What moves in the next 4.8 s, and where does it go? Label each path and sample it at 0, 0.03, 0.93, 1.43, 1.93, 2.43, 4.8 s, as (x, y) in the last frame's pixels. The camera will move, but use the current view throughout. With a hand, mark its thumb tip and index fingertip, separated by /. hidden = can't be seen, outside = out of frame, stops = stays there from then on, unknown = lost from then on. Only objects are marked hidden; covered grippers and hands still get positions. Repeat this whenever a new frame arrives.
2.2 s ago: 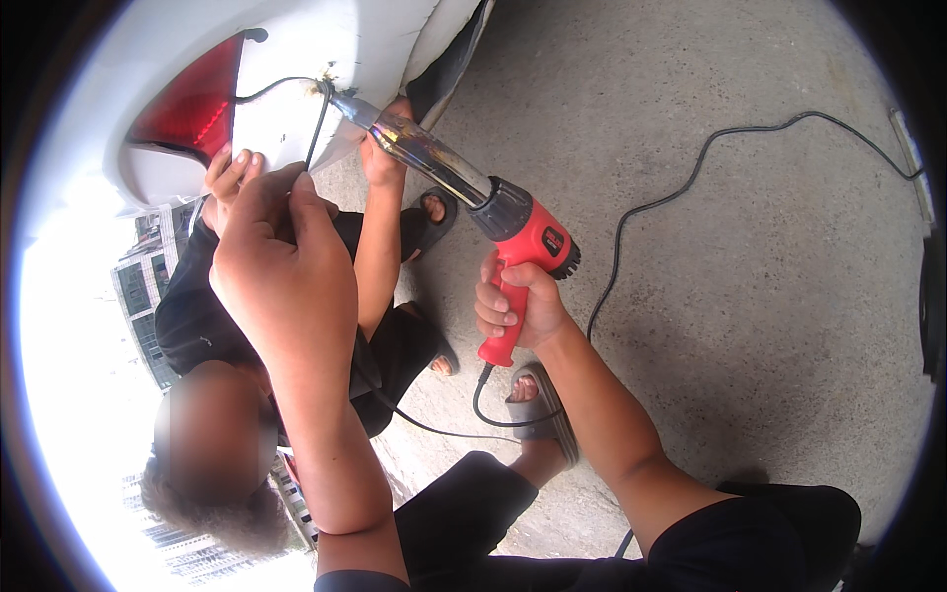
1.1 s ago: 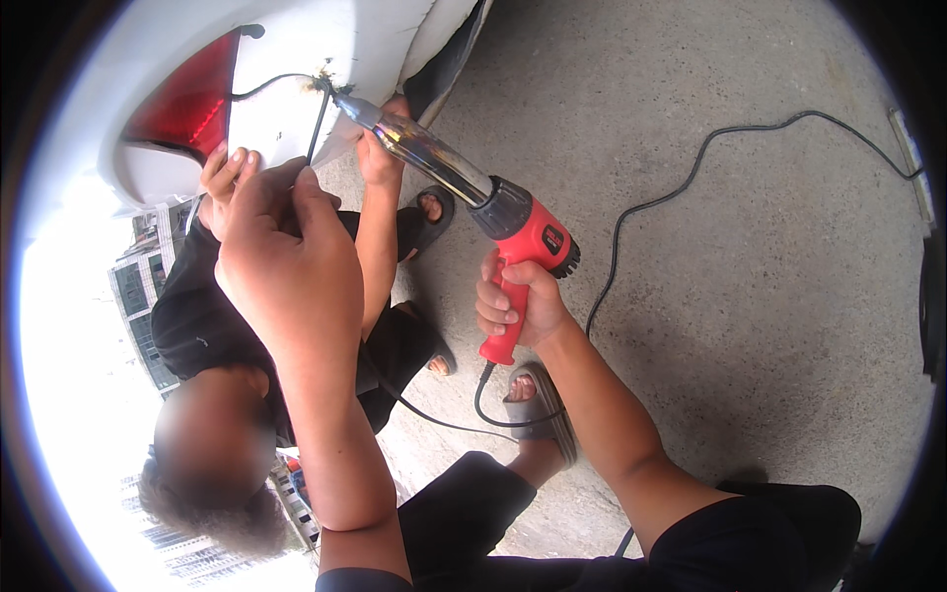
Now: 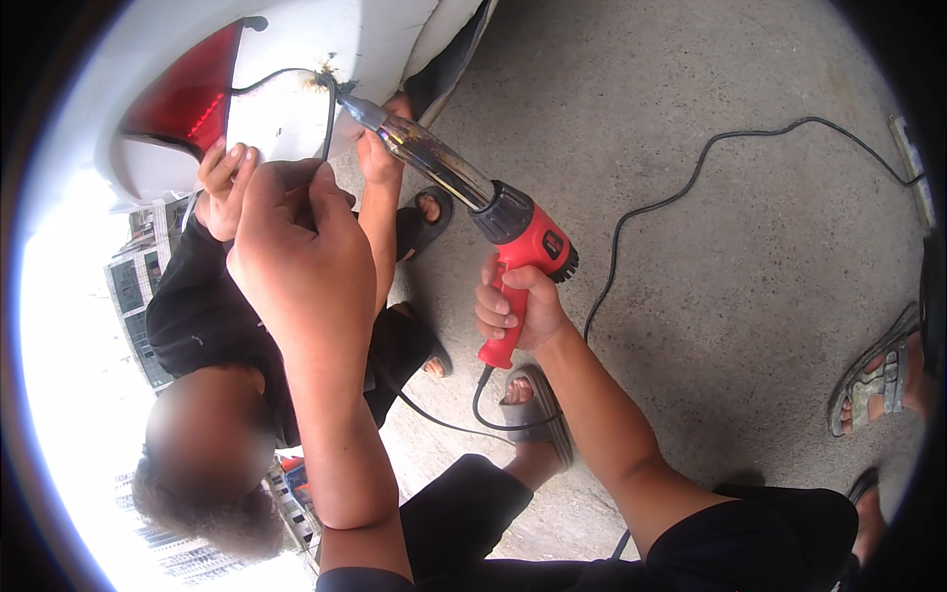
black plastic welding rod: (327, 142) (328, 142) (335, 140) (338, 141) (340, 138) (343, 137) (346, 132)
left hand: (316, 175)/(311, 178) (316, 174)/(313, 178) (323, 169)/(318, 172) (330, 172)/(324, 171) (335, 170)/(326, 170) (338, 169)/(331, 172) (337, 158)/(333, 162)

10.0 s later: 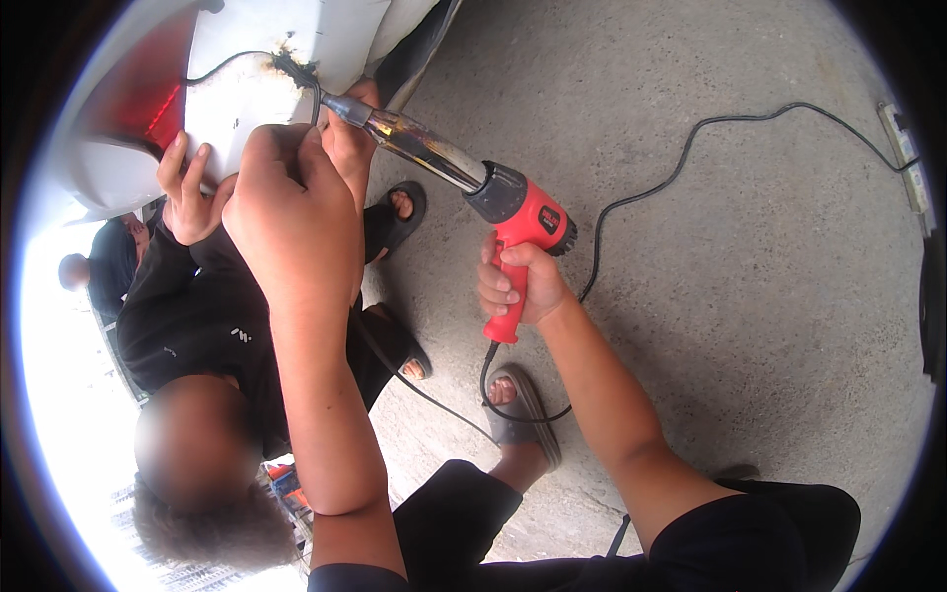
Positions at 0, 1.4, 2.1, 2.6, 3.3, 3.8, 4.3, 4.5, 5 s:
red heat gun with metal nozzle: (497, 192) (532, 213) (543, 218) (531, 225) (520, 232) (516, 233) (591, 252) (689, 182) (666, 36)
black plastic welding rod: (315, 112) (327, 108) (328, 102) (333, 100) (333, 99) (336, 99) (388, 157) (501, 210) (573, 260)
left hand: (311, 137)/(305, 141) (331, 123)/(332, 134) (334, 119)/(335, 130) (341, 114)/(339, 126) (344, 113)/(339, 131) (345, 117)/(341, 127) (394, 183)/(385, 182) (493, 240)/(483, 230) (576, 298)/(566, 284)
right hand: (508, 253)/(489, 255) (508, 286)/(498, 269) (510, 288)/(506, 270) (501, 287)/(497, 271) (485, 294)/(487, 276) (493, 294)/(495, 279) (553, 298)/(547, 286) (648, 252)/(639, 230) (693, 107)/(678, 112)

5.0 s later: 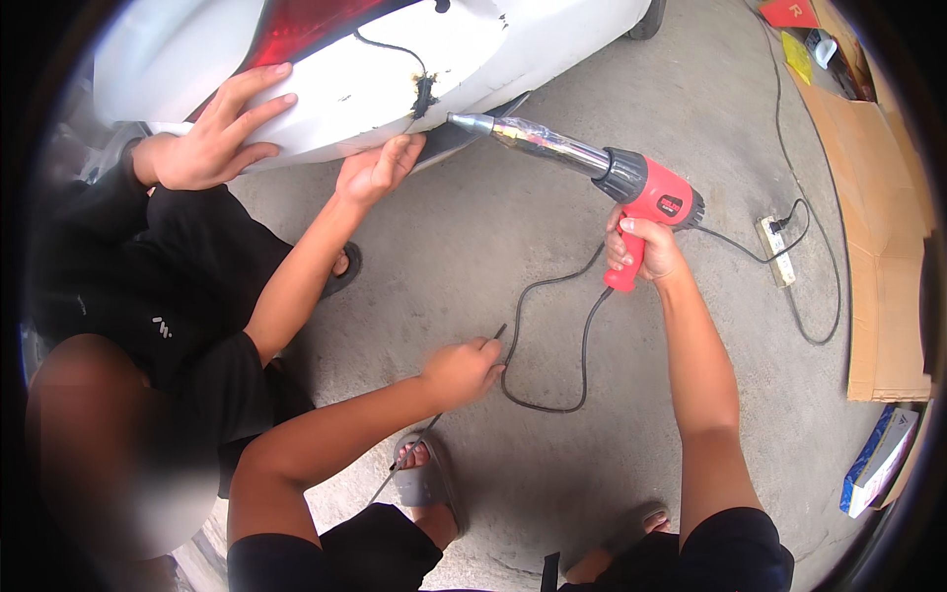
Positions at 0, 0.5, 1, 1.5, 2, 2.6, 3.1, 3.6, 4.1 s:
red heat gun with metal nozzle: (621, 175) (597, 148) (601, 151) (599, 150) (598, 151) (596, 157) stops
black plastic welding rod: (497, 334) (492, 346) (488, 351) (474, 370) (468, 377) (471, 372) (469, 374) (471, 389) (477, 395)
left hand: (497, 368)/(489, 355) (518, 380)/(504, 375) (524, 386)/(510, 382) (533, 394)/(517, 391) (535, 408)/(522, 403) (498, 425)/(483, 420) (465, 426)/(458, 416) (471, 445)/(457, 441) (473, 448)/(462, 443)
right hand: (626, 223)/(613, 226) (603, 195)/(592, 199) (608, 200)/(596, 201) (608, 198)/(596, 198) (606, 199)/(595, 199) (602, 203)/(588, 205) (602, 207)/(589, 207) (602, 213)/(588, 213) (597, 213)/(584, 213)

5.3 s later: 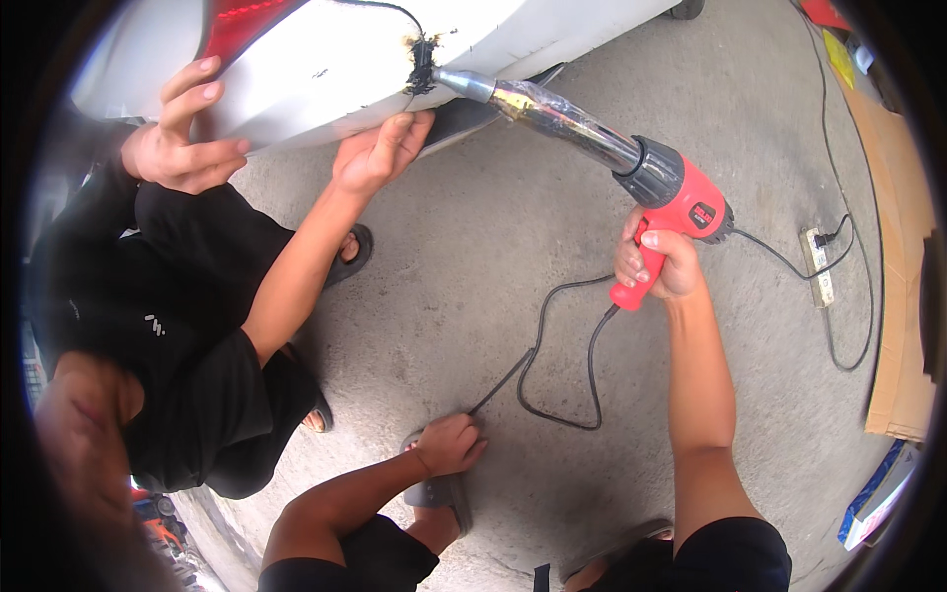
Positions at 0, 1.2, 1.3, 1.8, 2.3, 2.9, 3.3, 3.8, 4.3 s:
red heat gun with metal nozzle: (651, 172) (654, 166) (657, 154) (651, 155) (661, 154) (647, 163) stops

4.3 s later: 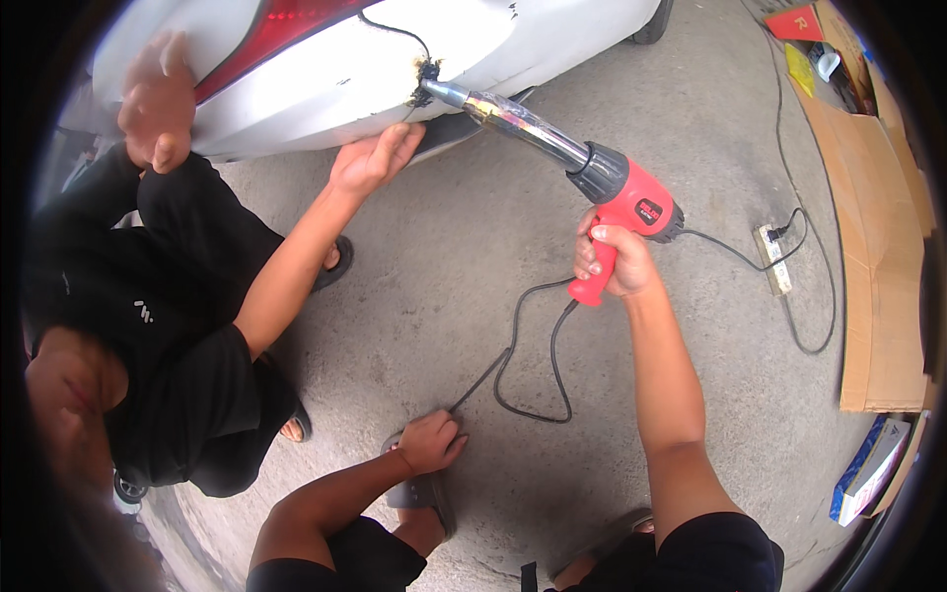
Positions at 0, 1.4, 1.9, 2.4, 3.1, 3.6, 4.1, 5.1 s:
red heat gun with metal nozzle: (599, 173) (569, 254) (624, 203) (607, 187) (594, 182) (594, 184) (590, 182) (582, 152)
right hand: (597, 230)/(584, 227) (584, 309)/(595, 286) (602, 265)/(595, 257) (596, 244)/(586, 239) (585, 240)/(571, 237) (586, 242)/(574, 238) (585, 234)/(575, 232) (588, 200)/(576, 200)

